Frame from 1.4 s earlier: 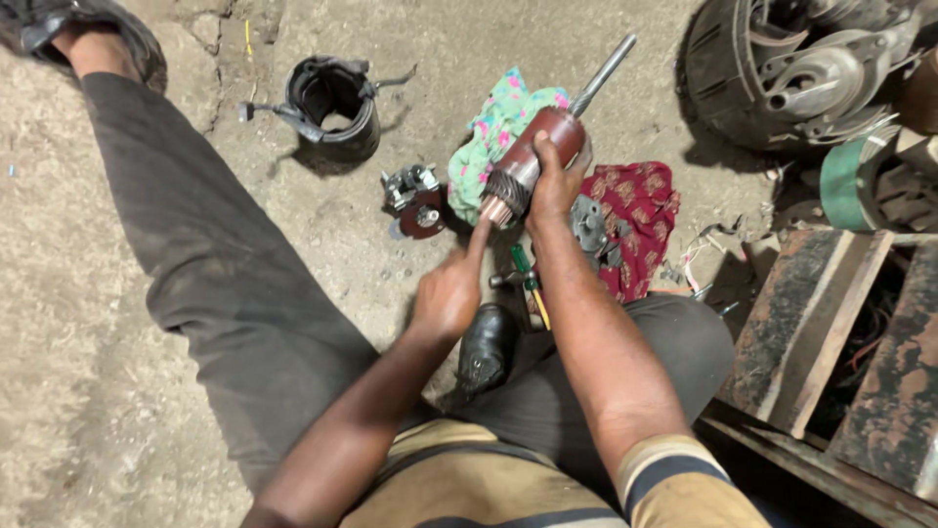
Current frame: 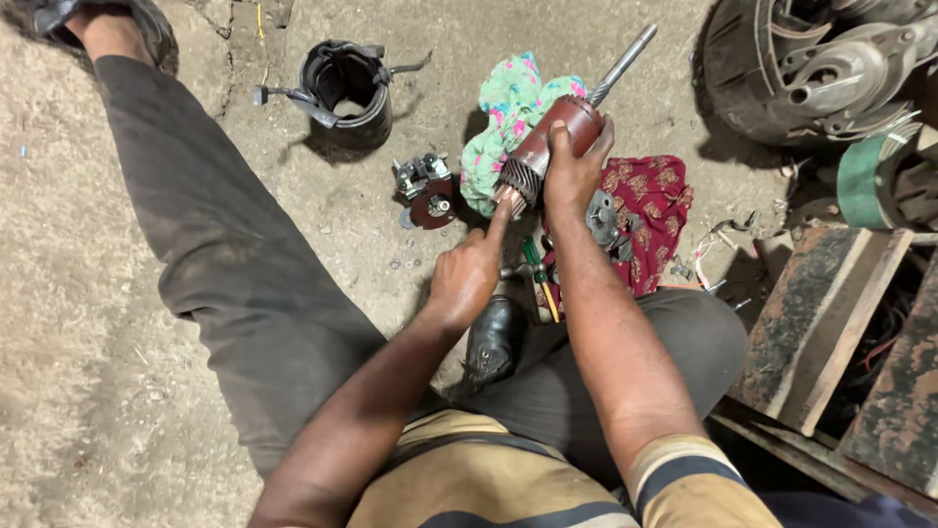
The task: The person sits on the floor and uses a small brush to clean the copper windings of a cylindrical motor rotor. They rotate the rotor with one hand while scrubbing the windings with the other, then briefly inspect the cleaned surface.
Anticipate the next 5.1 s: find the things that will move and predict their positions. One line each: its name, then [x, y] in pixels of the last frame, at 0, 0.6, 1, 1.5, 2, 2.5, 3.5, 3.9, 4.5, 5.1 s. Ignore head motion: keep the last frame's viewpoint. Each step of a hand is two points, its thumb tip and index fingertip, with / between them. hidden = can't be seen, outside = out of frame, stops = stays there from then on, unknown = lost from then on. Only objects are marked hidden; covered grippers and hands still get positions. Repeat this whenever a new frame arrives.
mint green floral cloth: [504, 119] [505, 125] [510, 127] [519, 119] [519, 120] [521, 123] [524, 123] [519, 124] [514, 127] [513, 131]

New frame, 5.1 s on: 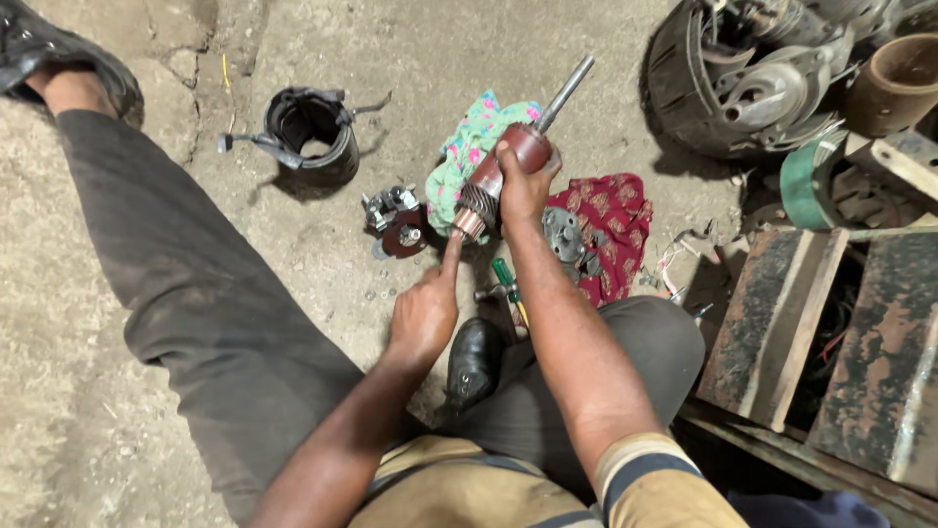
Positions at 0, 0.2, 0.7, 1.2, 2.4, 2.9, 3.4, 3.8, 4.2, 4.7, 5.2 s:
red motor rotor with steel shaft: [509, 166] [515, 158] [512, 158] [514, 168] [513, 165] [516, 160] [515, 162] [515, 153] stops
mint green floral cloth: [471, 150] [474, 144] [469, 144] [474, 154] [471, 151] [471, 144] [472, 141] [473, 133] [477, 134] [482, 125] [481, 128]

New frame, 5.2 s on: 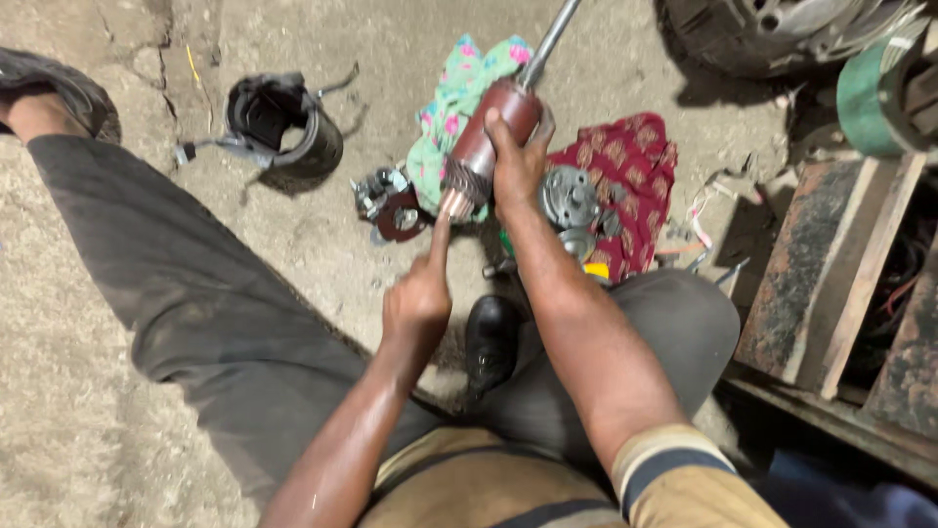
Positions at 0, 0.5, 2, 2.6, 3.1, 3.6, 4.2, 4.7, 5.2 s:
left hand: [434, 274]/[439, 209] [435, 271]/[441, 211] [444, 274]/[449, 212] [440, 278]/[444, 209] [447, 267]/[449, 208] [424, 293]/[424, 237] [432, 278]/[441, 218] [439, 268]/[437, 209] [438, 267]/[444, 199]
right hand: [493, 118]/[536, 98] [491, 122]/[530, 104] [502, 117]/[539, 96] [505, 116]/[542, 95] [503, 116]/[541, 94] [499, 116]/[552, 100] [484, 110]/[517, 88] [479, 109]/[530, 91] [481, 102]/[535, 84]

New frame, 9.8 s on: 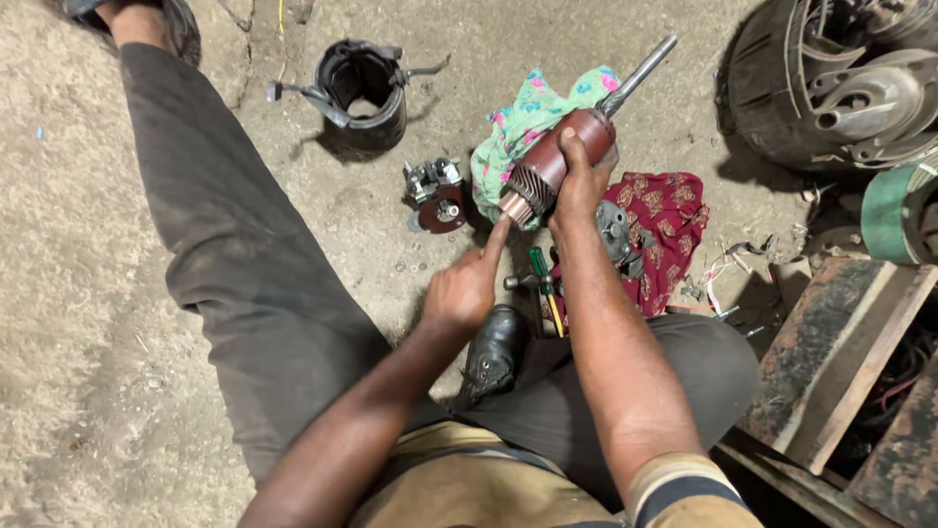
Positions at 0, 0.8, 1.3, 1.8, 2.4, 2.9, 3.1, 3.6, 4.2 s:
right hand: [572, 130]/[600, 118] [577, 127]/[602, 117] [574, 130]/[599, 120] [574, 131]/[599, 118] [573, 129]/[623, 122] [563, 126]/[617, 123] [569, 129]/[609, 121] stops

